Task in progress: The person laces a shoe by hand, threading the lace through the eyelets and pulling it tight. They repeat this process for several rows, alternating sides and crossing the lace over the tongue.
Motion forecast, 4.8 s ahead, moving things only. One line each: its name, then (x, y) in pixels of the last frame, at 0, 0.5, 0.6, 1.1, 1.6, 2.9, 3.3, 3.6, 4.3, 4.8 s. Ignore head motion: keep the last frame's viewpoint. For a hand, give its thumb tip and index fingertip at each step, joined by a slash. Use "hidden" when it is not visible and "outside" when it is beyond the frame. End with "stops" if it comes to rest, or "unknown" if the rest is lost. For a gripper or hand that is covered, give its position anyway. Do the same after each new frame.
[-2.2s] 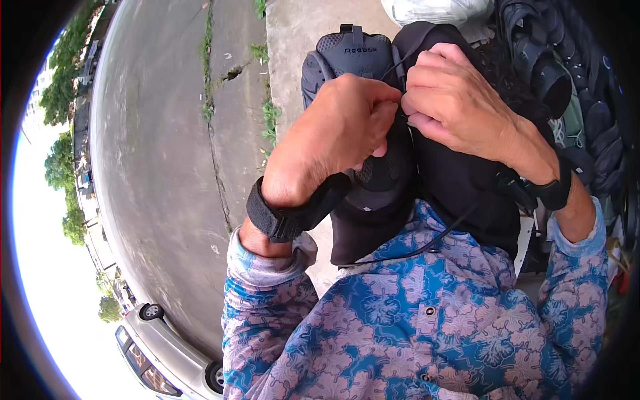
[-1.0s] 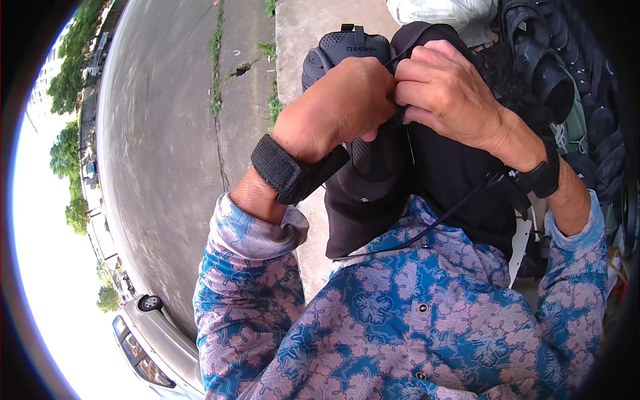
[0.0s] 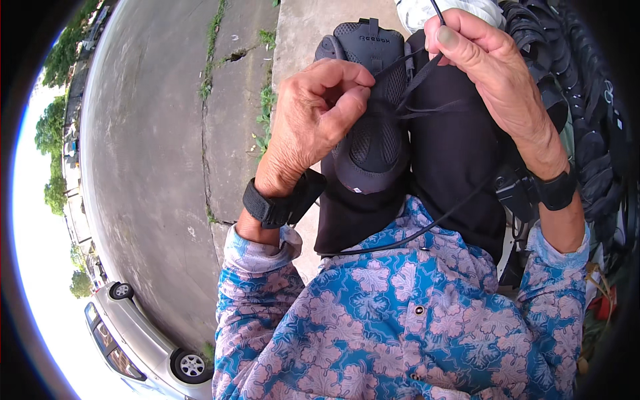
dark flat shoelace: (405, 98) (392, 91) (392, 92) (380, 102) (387, 104) (439, 96) (442, 98) (430, 97) (426, 82) (377, 107)
left hand: (360, 85)/(366, 77) (376, 101)/(380, 88) (373, 98)/(376, 87) (317, 77)/(326, 75) (362, 89)/(366, 83) (421, 114)/(409, 120) (421, 113)/(404, 127) (419, 109)/(402, 125) (415, 96)/(406, 99) (320, 47)/(334, 57)
right hand: (446, 32)/(438, 47) (405, 94)/(407, 83) (404, 103)/(407, 88) (413, 91)/(420, 91) (416, 92)/(427, 91) (500, 33)/(485, 55) unknown

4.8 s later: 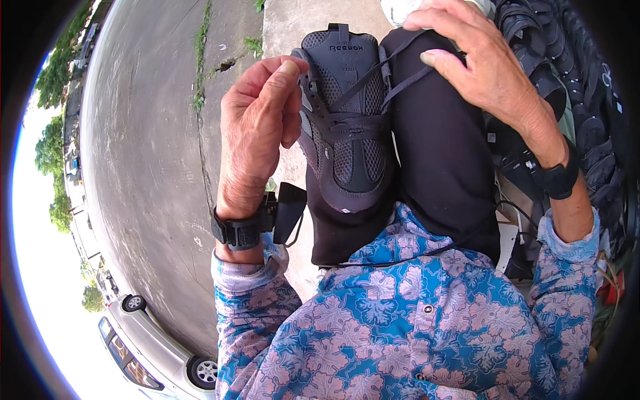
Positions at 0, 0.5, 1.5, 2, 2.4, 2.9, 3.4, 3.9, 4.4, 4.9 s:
dark grey Reebok sneaker: (346, 120) (356, 127) (349, 116) (349, 116) (349, 116) (349, 116) (349, 116) (343, 107) (331, 101) (335, 103)
dark flat shoelace: (358, 112) (392, 113) (358, 106) (354, 112) (360, 112) (347, 107) (350, 100) (345, 99) (319, 107) (331, 101)
left hand: (293, 61)/(309, 68) (411, 87)/(412, 71) (246, 90)/(268, 86) (119, 184)/(126, 187) (119, 231)/(125, 233) (132, 262)/(138, 257) (155, 210)/(163, 209) (206, 150)/(224, 159) (274, 123)/(300, 129) (314, 106)/(322, 125)
right hand: (433, 56)/(421, 31) (417, 113)/(417, 102) (545, 92)/(536, 74) unknown

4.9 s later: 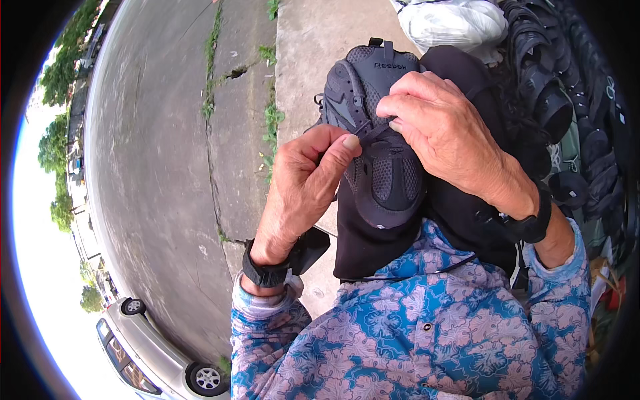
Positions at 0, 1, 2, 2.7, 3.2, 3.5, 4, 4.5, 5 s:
dark grey Reebok sneaker: (376, 136) (376, 138) (378, 141) (377, 143) (382, 148) (384, 144) stops
dark flat shoelace: (372, 134) (376, 135) (382, 137) (376, 140) (369, 145) (365, 142) (385, 130) (368, 128) (375, 129)
left hand: (359, 139)/(361, 156) (348, 134)/(349, 148) (352, 123)/(354, 143) (355, 123)/(357, 147) (350, 126)/(354, 153) (353, 128)/(355, 154) (195, 127)/(211, 122) (148, 153)/(162, 128) (138, 164)/(151, 133)
right hand: (395, 121)/(386, 116) (401, 122)/(391, 119) (396, 106)/(386, 97) (377, 109)/(375, 109) (370, 118)/(369, 116) (371, 124)/(371, 117) (463, 75)/(464, 64) (418, 95)/(423, 90) (433, 77)/(439, 73)

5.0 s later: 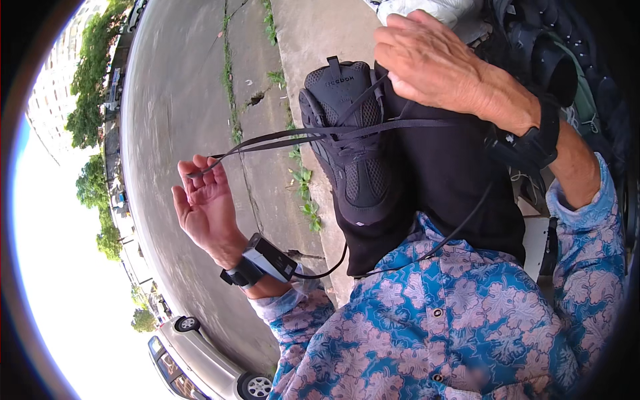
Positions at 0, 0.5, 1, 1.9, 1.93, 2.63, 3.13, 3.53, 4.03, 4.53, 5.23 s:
dark flat shoelace: (348, 131) (356, 127) (363, 124) (361, 138) (361, 138) (362, 131) (389, 128) (387, 112) (392, 119) (397, 116) (387, 123)
left hand: (173, 189)/(179, 165) (285, 138)/(308, 129) (327, 134)/(328, 127) (334, 153)/(338, 141) (334, 153)/(338, 141) (329, 136)/(330, 127) (365, 136)/(368, 122) (378, 116)/(382, 114) (376, 118)/(376, 116) (380, 121)/(374, 118) (347, 128)/(348, 120)

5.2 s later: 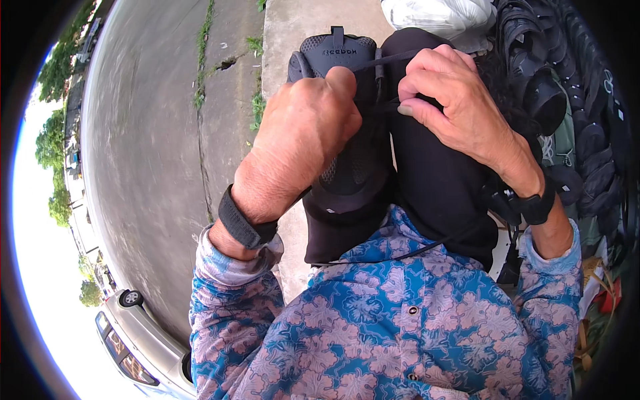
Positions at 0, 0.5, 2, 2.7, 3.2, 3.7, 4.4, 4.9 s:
dark flat shoelace: (382, 107) (386, 106) (383, 90) (381, 76) (415, 94) (349, 95) (346, 103) (341, 112)
left hand: (337, 103)/(339, 94) (357, 110)/(357, 97) (344, 69)/(352, 75) (373, 53)/(370, 50) (398, 90)/(388, 71) (250, 68)/(272, 67) (120, 170)/(124, 163) (103, 238)/(105, 229)
right hand: (408, 101)/(411, 95) (382, 69)/(381, 68) unknown

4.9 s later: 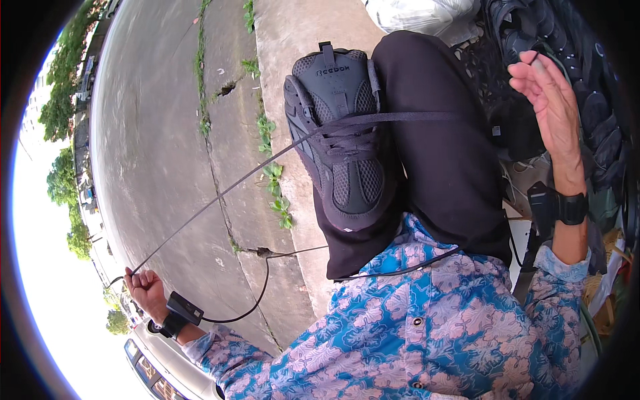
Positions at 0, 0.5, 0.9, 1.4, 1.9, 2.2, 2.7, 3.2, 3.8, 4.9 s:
dark grey Reebok sneaker: (342, 136) (342, 136) (349, 133) (346, 135) (348, 137) (348, 136) (351, 134) (353, 136) (356, 136) (339, 134)
dark flat shoelace: (344, 122) (350, 118) (346, 115) (333, 122) (338, 124) (338, 125) (342, 126) (337, 136) (336, 142) (313, 115)
left hand: (124, 274)/(125, 266) (137, 267)/(136, 259) (152, 210)/(163, 198) (267, 127)/(281, 128) (291, 134)/(293, 136) (295, 132)/(297, 140) (300, 119)/(302, 132) (296, 126)/(309, 148) (295, 125)/(309, 148) (155, 165)/(160, 139)
right hand: (539, 71)/(526, 59) (408, 99)/(415, 97) (399, 96)/(408, 97) (390, 97)/(399, 95) (389, 100)/(399, 96) (390, 97)/(399, 95) (389, 99)/(391, 90) (322, 98)/(312, 95) (320, 108)/(322, 107) (343, 80)/(344, 67)

